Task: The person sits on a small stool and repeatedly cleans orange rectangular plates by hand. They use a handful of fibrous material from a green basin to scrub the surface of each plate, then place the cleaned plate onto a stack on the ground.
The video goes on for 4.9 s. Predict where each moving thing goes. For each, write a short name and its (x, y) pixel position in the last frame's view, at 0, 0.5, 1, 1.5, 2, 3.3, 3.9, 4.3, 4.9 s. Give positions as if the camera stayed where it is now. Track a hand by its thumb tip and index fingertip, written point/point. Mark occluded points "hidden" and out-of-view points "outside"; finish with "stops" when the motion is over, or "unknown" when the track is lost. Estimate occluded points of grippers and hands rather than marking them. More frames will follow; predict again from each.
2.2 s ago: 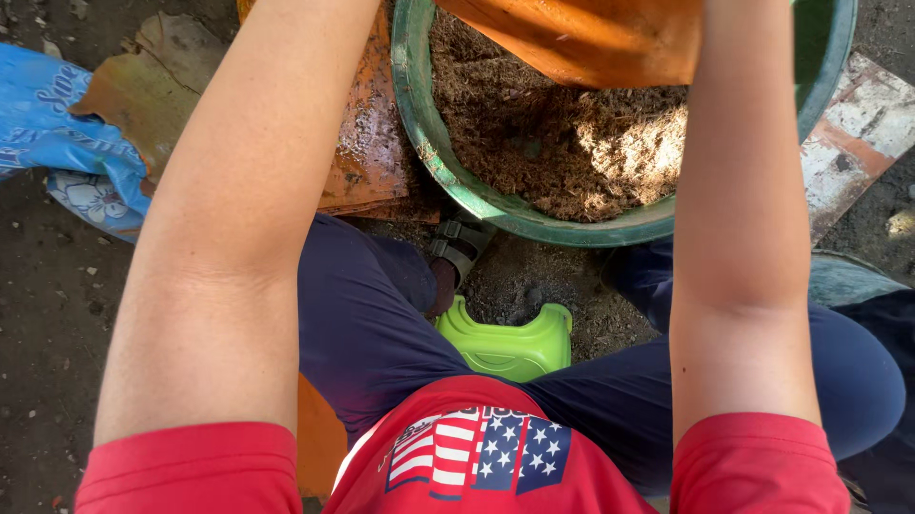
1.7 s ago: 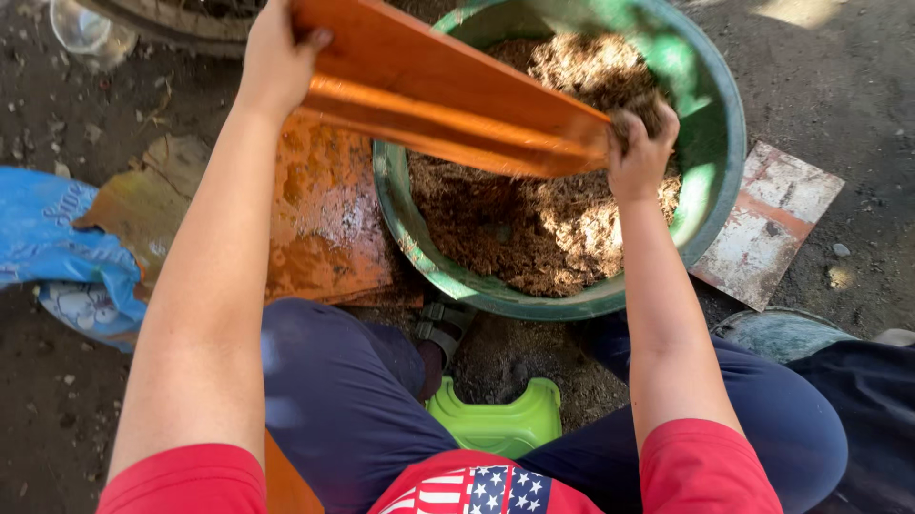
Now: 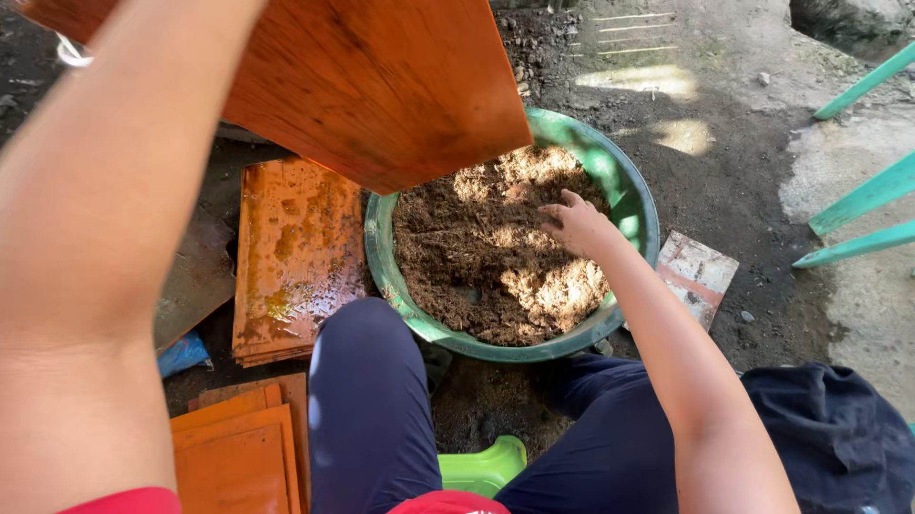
orange rectangular plate: hidden hidden (208, 201) outside outside (212, 467) stops
orange rectangular plate: (297, 254) (297, 254) (297, 254) (297, 254) (297, 254) (285, 229) (255, 218) (196, 207) (291, 152)
right hand: (539, 229)/(540, 209) (550, 239)/(547, 222) (542, 234)/(537, 219) (548, 248)/(532, 251) (510, 270)/(519, 261) (483, 299)/(488, 308) (484, 305)/(490, 310) (480, 312)/(483, 312) (482, 309)/(482, 313)

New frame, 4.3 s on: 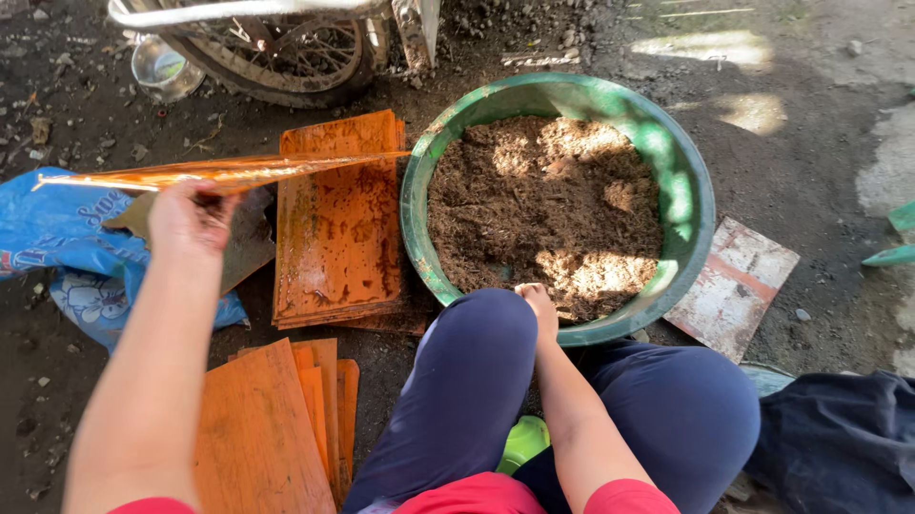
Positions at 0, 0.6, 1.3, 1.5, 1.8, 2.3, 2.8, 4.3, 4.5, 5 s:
orange rectangular plate: (229, 171) (330, 115) (485, 186) (485, 178) (486, 160) (475, 158) (458, 163) (479, 170) (484, 173) (483, 161)
handful of brown fibrous material: hidden hidden hidden hidden (631, 228) (622, 252) (599, 271) (469, 244) (439, 228) (609, 200)
left hand: (203, 180)/(203, 182) (188, 159)/(197, 136) (374, 219)/(355, 211) (383, 208)/(369, 209) (384, 214)/(380, 219) (377, 222)/(376, 221) (388, 218)/(389, 221) (395, 239)/(388, 240) stops
right hand: (514, 294)/(517, 294) (516, 291)/(515, 295) (610, 286)/(623, 245) (616, 265)/(624, 213) (613, 263)/(619, 214) (606, 269)/(625, 233) (589, 285)/(606, 262) (445, 256)/(449, 238) (415, 231)/(430, 203) (592, 189)/(624, 178)

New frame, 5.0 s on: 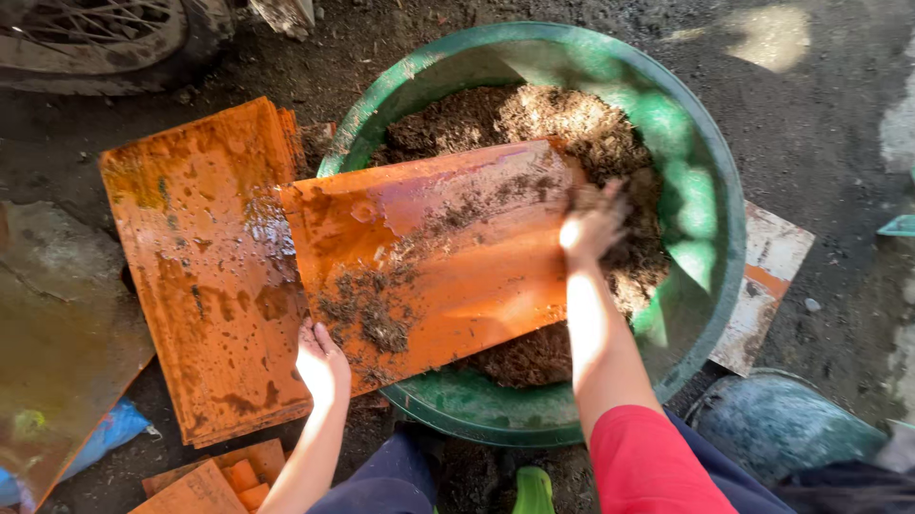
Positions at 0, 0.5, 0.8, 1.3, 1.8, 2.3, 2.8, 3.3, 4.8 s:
orange rectangular plate: (433, 260) (444, 258) (440, 261) (432, 267) (410, 273) stops
handful of brown fibrous material: (600, 207) (390, 246) (366, 237) (573, 153) (629, 238) (594, 258) (605, 273) (435, 270) (420, 255)
left hand: (319, 324)/(310, 318) (317, 324)/(311, 318) (316, 325)/(308, 318) (316, 326)/(306, 329) (265, 317)/(256, 319) (261, 310)/(254, 292) (276, 299)/(234, 296) (283, 307)/(273, 311) (297, 319)/(279, 314)
right hand: (577, 192)/(619, 174) (336, 270)/(368, 237) (344, 256)/(337, 229) (549, 148)/(553, 127) (600, 251)/(610, 239) (595, 264)/(591, 235) (603, 274)/(602, 247) (412, 293)/(418, 265) (408, 276)/(400, 252)

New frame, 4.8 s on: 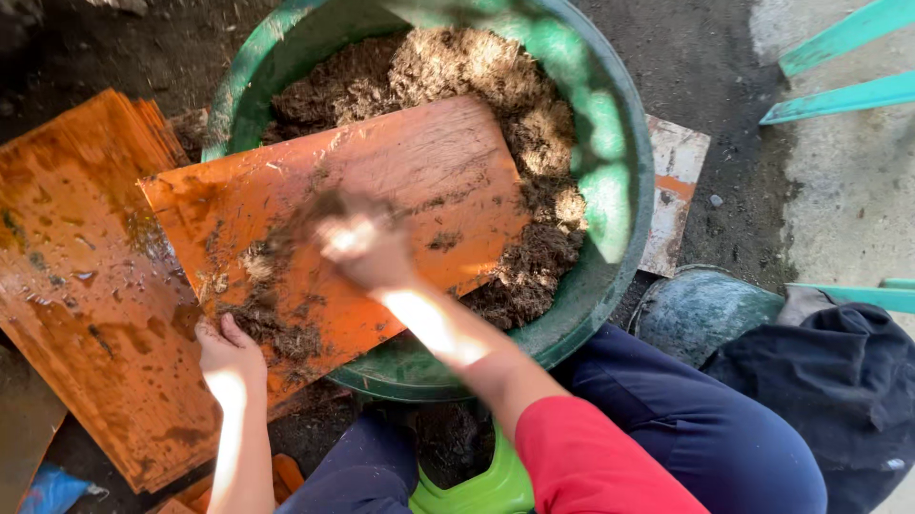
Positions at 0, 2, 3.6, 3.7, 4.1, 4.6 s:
orange rectangular plate: (340, 240) (377, 218) (359, 236) stops
handful of brown fibrous material: (340, 221) (403, 247) (409, 276) (328, 305) (428, 169) (349, 267)
left hand: (224, 318)/(204, 319) (198, 317)/(220, 294) (194, 339)/(202, 311) (189, 339)/(196, 313) (223, 328)/(199, 312) (234, 329)/(216, 314)
right hand: (332, 246)/(318, 223) (405, 222)/(388, 214) (393, 267)/(422, 246) (297, 318)/(292, 276) (401, 178)/(404, 152) (315, 288)/(312, 248)

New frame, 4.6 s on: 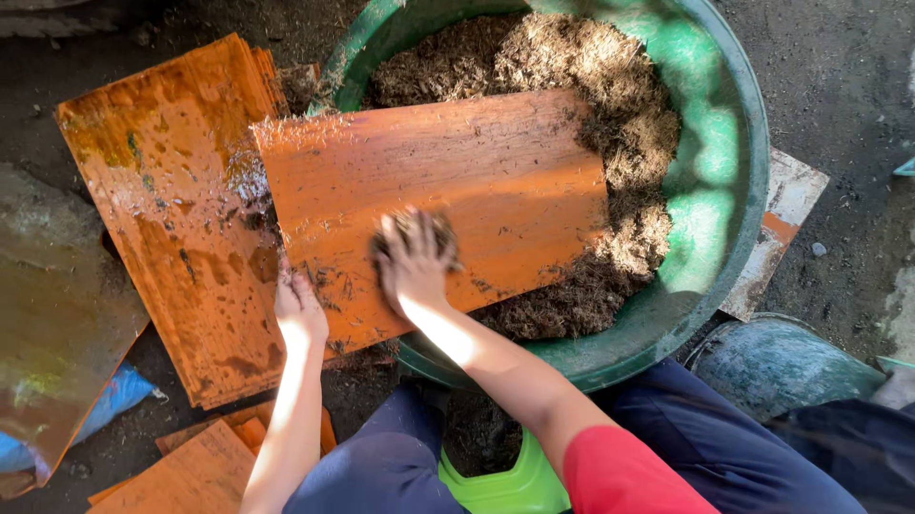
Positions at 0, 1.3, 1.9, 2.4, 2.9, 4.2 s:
orange rectangular plate: (433, 214) (443, 224) (452, 202) (452, 201) (439, 206) (414, 223)
handful of brown fibrous material: (417, 244) (598, 268) (476, 251) (328, 270) (588, 253) (430, 109)
left hand: (300, 281)/(286, 263) (400, 274)/(368, 224) (271, 301)/(302, 282) (269, 309)/(307, 288) (301, 298)/(299, 287) (236, 133)/(241, 159)
right hand: (381, 258)/(386, 219) (568, 287)/(603, 272) (457, 271)/(449, 223) (296, 324)/(276, 278) (571, 239)/(592, 235) (407, 142)/(404, 91)

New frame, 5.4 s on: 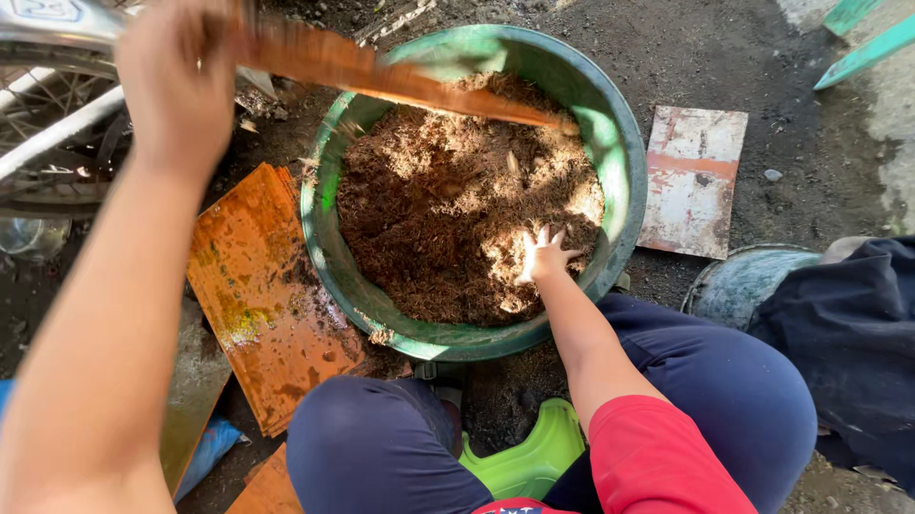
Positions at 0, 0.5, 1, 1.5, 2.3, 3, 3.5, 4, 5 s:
orange rectangular plate: hidden (376, 221) (382, 222) (401, 241) (397, 234) (396, 237) (402, 236) (421, 245) (415, 239)
handful of brown fibrous material: (543, 250) (543, 250) (531, 253) (352, 291) (432, 281) (534, 170) (507, 229) (389, 216) (401, 219)
right hand: (513, 286)/(525, 228) (528, 257)/(516, 225) (514, 259)/(520, 234) (333, 319)/(326, 292) (415, 287)/(419, 266) (507, 177)/(533, 155) (481, 244)/(494, 210) (382, 230)/(370, 215) (385, 238)/(380, 205)

